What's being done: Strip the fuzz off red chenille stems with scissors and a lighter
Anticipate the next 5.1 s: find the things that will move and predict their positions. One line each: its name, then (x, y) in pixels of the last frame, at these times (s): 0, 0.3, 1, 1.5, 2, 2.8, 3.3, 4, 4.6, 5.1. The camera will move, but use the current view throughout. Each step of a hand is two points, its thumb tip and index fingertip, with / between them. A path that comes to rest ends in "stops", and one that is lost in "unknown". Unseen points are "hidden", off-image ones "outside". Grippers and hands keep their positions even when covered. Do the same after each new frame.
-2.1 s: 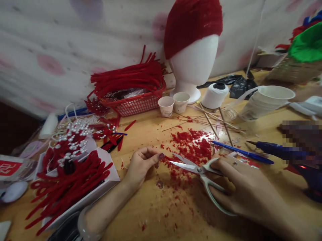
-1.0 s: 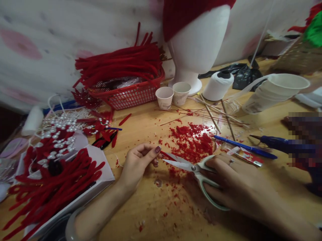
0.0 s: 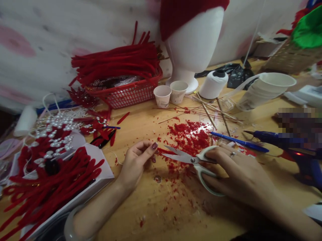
scissors with pale handles: (194, 161) (193, 161) (193, 162) (194, 163) (194, 162) (194, 162) (195, 162) (216, 152) (205, 164) (202, 163)
partly stripped red chenille stem: (164, 151) (164, 152) (165, 153) (166, 153) (165, 153) (165, 153) (164, 153) (168, 148) (168, 152) (170, 152)
left hand: (159, 145)/(155, 149) (160, 145)/(158, 150) (160, 145)/(159, 153) (160, 146)/(161, 153) (159, 146)/(160, 153) (158, 144)/(159, 152) (158, 143)/(157, 150) (157, 145)/(154, 144) (157, 146)/(148, 146) (157, 147)/(146, 148)
right hand: (204, 165)/(206, 162) (202, 165)/(205, 163) (203, 166)/(206, 165) (200, 168)/(204, 166) (200, 168)/(204, 163) (201, 169)/(205, 165) (204, 166)/(208, 167) (221, 163)/(226, 156) (211, 168)/(214, 167) (208, 168)/(214, 168)

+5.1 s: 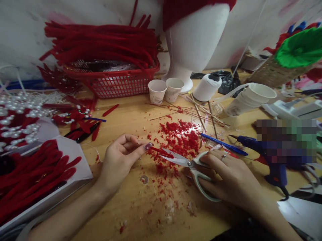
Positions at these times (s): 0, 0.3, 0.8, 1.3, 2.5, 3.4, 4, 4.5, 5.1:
left hand: (147, 145)/(135, 145) (146, 145)/(134, 146) (146, 143)/(134, 144) (150, 147)/(137, 148) (150, 148)/(137, 148) (152, 148)/(140, 146) (151, 148)/(139, 147) (151, 148)/(136, 150) (152, 150)/(133, 152)
right hand: (196, 169)/(202, 169) (197, 169)/(203, 170) (199, 169)/(204, 171) (197, 171)/(201, 169) (199, 168)/(204, 169) (194, 176)/(200, 173) (193, 175)/(200, 174) (194, 175)/(203, 175) (193, 180)/(204, 178)

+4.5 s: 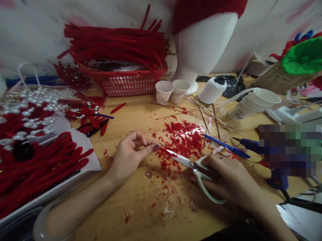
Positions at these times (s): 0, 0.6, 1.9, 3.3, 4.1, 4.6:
right hand: (197, 173)/(206, 173) (196, 178)/(207, 176) (196, 179)/(209, 179) (195, 177)/(206, 178) (200, 177)/(208, 173) (194, 174)/(202, 173)

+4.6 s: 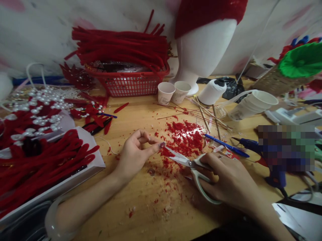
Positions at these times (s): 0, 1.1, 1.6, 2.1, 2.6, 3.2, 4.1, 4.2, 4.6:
scissors with pale handles: (191, 164) (187, 160) (186, 161) (187, 161) (187, 161) (187, 161) (189, 141) (193, 137) (224, 135)
partly stripped red chenille stem: (168, 151) (164, 147) (163, 147) (165, 148) (164, 147) (165, 147) (159, 154) (160, 155) (167, 156)
left hand: (160, 144)/(147, 141) (158, 139)/(140, 143) (157, 140)/(139, 143) (158, 140)/(139, 143) (159, 141)/(138, 144) (157, 140)/(138, 143) (157, 146)/(138, 145) (156, 146)/(138, 145) (153, 140)/(132, 137)
right hand: (195, 172)/(203, 170) (191, 167)/(199, 167) (192, 166)/(200, 169) (190, 168)/(200, 171) (191, 168)/(201, 171) (191, 168)/(201, 172) (196, 145)/(201, 142) (197, 144)/(201, 142) (223, 145)/(239, 146)

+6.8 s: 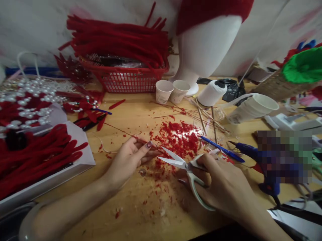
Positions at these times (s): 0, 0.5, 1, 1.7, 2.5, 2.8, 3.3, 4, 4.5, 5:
scissors with pale handles: (187, 166) (184, 166) (185, 166) (187, 169) (198, 166) (195, 166) (193, 170) (190, 171) stops
partly stripped red chenille stem: (152, 147) (154, 149) (154, 151) (154, 151) (153, 145) (156, 151) (156, 154) stops
left hand: (155, 143)/(147, 144) (155, 145)/(149, 147) (155, 147)/(150, 148) (156, 146)/(149, 148) (151, 142)/(147, 144) (156, 146)/(151, 149) (159, 150)/(155, 154) (159, 152)/(156, 154) (159, 151)/(153, 153) (159, 150)/(151, 154)
right hand: (190, 174)/(198, 170) (189, 174)/(197, 172) (191, 174)/(199, 173) (191, 174)/(202, 177) (198, 174)/(208, 172) (197, 173)/(204, 169) (198, 175)/(200, 170) (196, 177)/(202, 175) (194, 177)/(205, 180) (189, 180)/(201, 175)

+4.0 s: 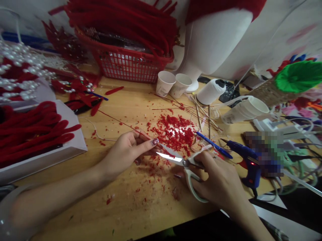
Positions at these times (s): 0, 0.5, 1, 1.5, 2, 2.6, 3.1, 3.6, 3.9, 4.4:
left hand: (158, 141)/(154, 144) (157, 141)/(151, 143) (157, 140)/(149, 143) (155, 139)/(146, 141) (157, 140)/(147, 144) (157, 140)/(150, 144) stops
right hand: (189, 169)/(196, 167) (189, 168)/(198, 171) (183, 171)/(195, 167) (191, 168)/(195, 162) (187, 166)/(193, 162) (187, 167)/(195, 166) (190, 166)/(197, 169) (188, 170)/(195, 167) (190, 170)/(195, 167) (188, 169)/(194, 166)

